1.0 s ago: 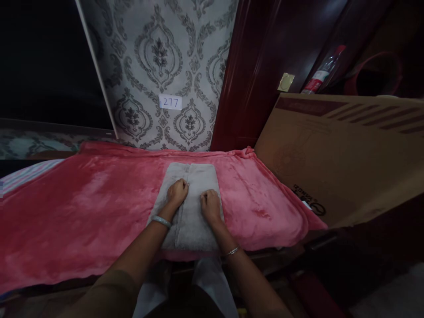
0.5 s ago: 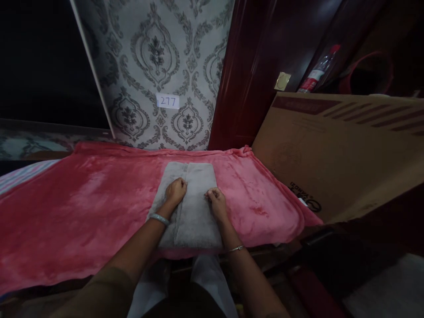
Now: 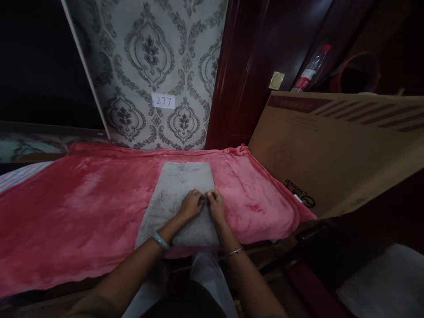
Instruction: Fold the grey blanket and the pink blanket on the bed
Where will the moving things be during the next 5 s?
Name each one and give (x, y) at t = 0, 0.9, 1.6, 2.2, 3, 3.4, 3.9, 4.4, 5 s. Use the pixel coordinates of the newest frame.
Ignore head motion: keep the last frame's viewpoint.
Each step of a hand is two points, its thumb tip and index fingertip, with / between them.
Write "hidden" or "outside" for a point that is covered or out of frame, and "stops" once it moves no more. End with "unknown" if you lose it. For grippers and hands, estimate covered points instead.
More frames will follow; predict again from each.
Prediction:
left hand: (201, 202)/(205, 199) (200, 203)/(203, 204) (200, 203)/(204, 202) (200, 206)/(203, 204) (168, 184)/(173, 182) (183, 167)/(181, 170) (179, 166)/(180, 167) (181, 163)/(182, 165) (184, 168)/(183, 169)
right hand: (208, 192)/(208, 195) (210, 206)/(213, 212) (272, 247)/(271, 250) (215, 200)/(215, 189) (182, 184)/(182, 176) (183, 183)/(182, 175) (182, 185)/(179, 177) stops

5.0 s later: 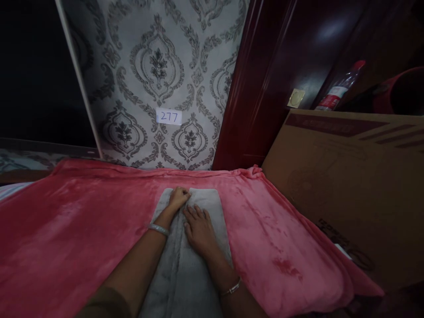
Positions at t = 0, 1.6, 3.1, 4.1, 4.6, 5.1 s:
left hand: (189, 194)/(188, 196) (196, 195)/(198, 194) stops
right hand: (185, 224)/(182, 210) (202, 193)/(200, 195) (203, 193)/(201, 195) (201, 193)/(200, 195) (203, 193)/(202, 190) (199, 193)/(199, 194)

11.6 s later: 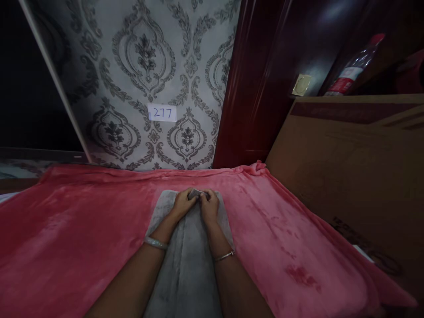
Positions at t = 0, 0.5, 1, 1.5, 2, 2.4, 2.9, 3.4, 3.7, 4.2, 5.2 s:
grey plush blanket: (189, 250) (189, 250) (188, 250) (188, 256) (188, 256) (188, 256) (188, 256) (188, 256) (192, 259) (190, 253) (192, 282)
left hand: (196, 197)/(197, 196) (193, 198)/(198, 196) (193, 195)/(195, 196) (186, 193)/(188, 187) (195, 202)/(197, 194) (186, 239)/(192, 219) (150, 298)/(160, 264) outside/(122, 305) outside/(128, 289) outside/(123, 301) outside
right hand: (202, 195)/(201, 193) (199, 196)/(196, 194) (204, 196)/(200, 188) (197, 201)/(192, 191) (199, 202)/(202, 194) (190, 242)/(194, 220) outside/(198, 300) outside outside outside outside

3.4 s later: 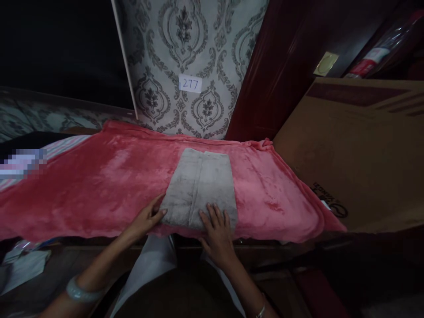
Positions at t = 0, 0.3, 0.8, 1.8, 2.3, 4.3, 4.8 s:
grey plush blanket: (200, 188) (203, 188) (202, 186) (203, 196) (205, 189) outside outside
left hand: (168, 208)/(166, 193) (173, 199)/(171, 184) (166, 212)/(169, 187) (189, 218)/(206, 203) (197, 208)/(206, 207) outside outside
right hand: (205, 236)/(199, 211) (207, 233)/(201, 208) (215, 227)/(203, 206) (231, 225)/(216, 212) (234, 226)/(219, 210) unknown

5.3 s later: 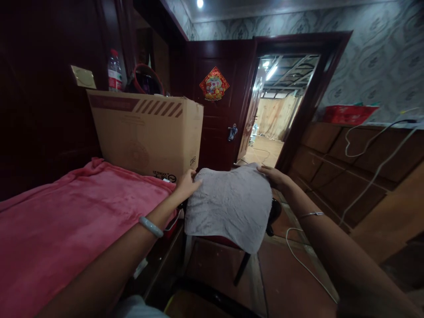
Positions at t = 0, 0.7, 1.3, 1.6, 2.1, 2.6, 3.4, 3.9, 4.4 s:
left hand: (200, 180)/(196, 173) (205, 163)/(203, 156) (204, 175)/(204, 167) (201, 181)/(202, 175) (228, 204)/(228, 174) (229, 205)/(225, 175) (197, 203)/(200, 182) (51, 265)/(62, 249) outside
right hand: (255, 169)/(256, 167) (255, 165)/(257, 166) (259, 173)/(260, 168) (262, 176)/(260, 177) (232, 196)/(232, 175) (234, 194)/(233, 176) (233, 195)/(232, 176) (212, 193)/(213, 176) (169, 223)/(165, 207)

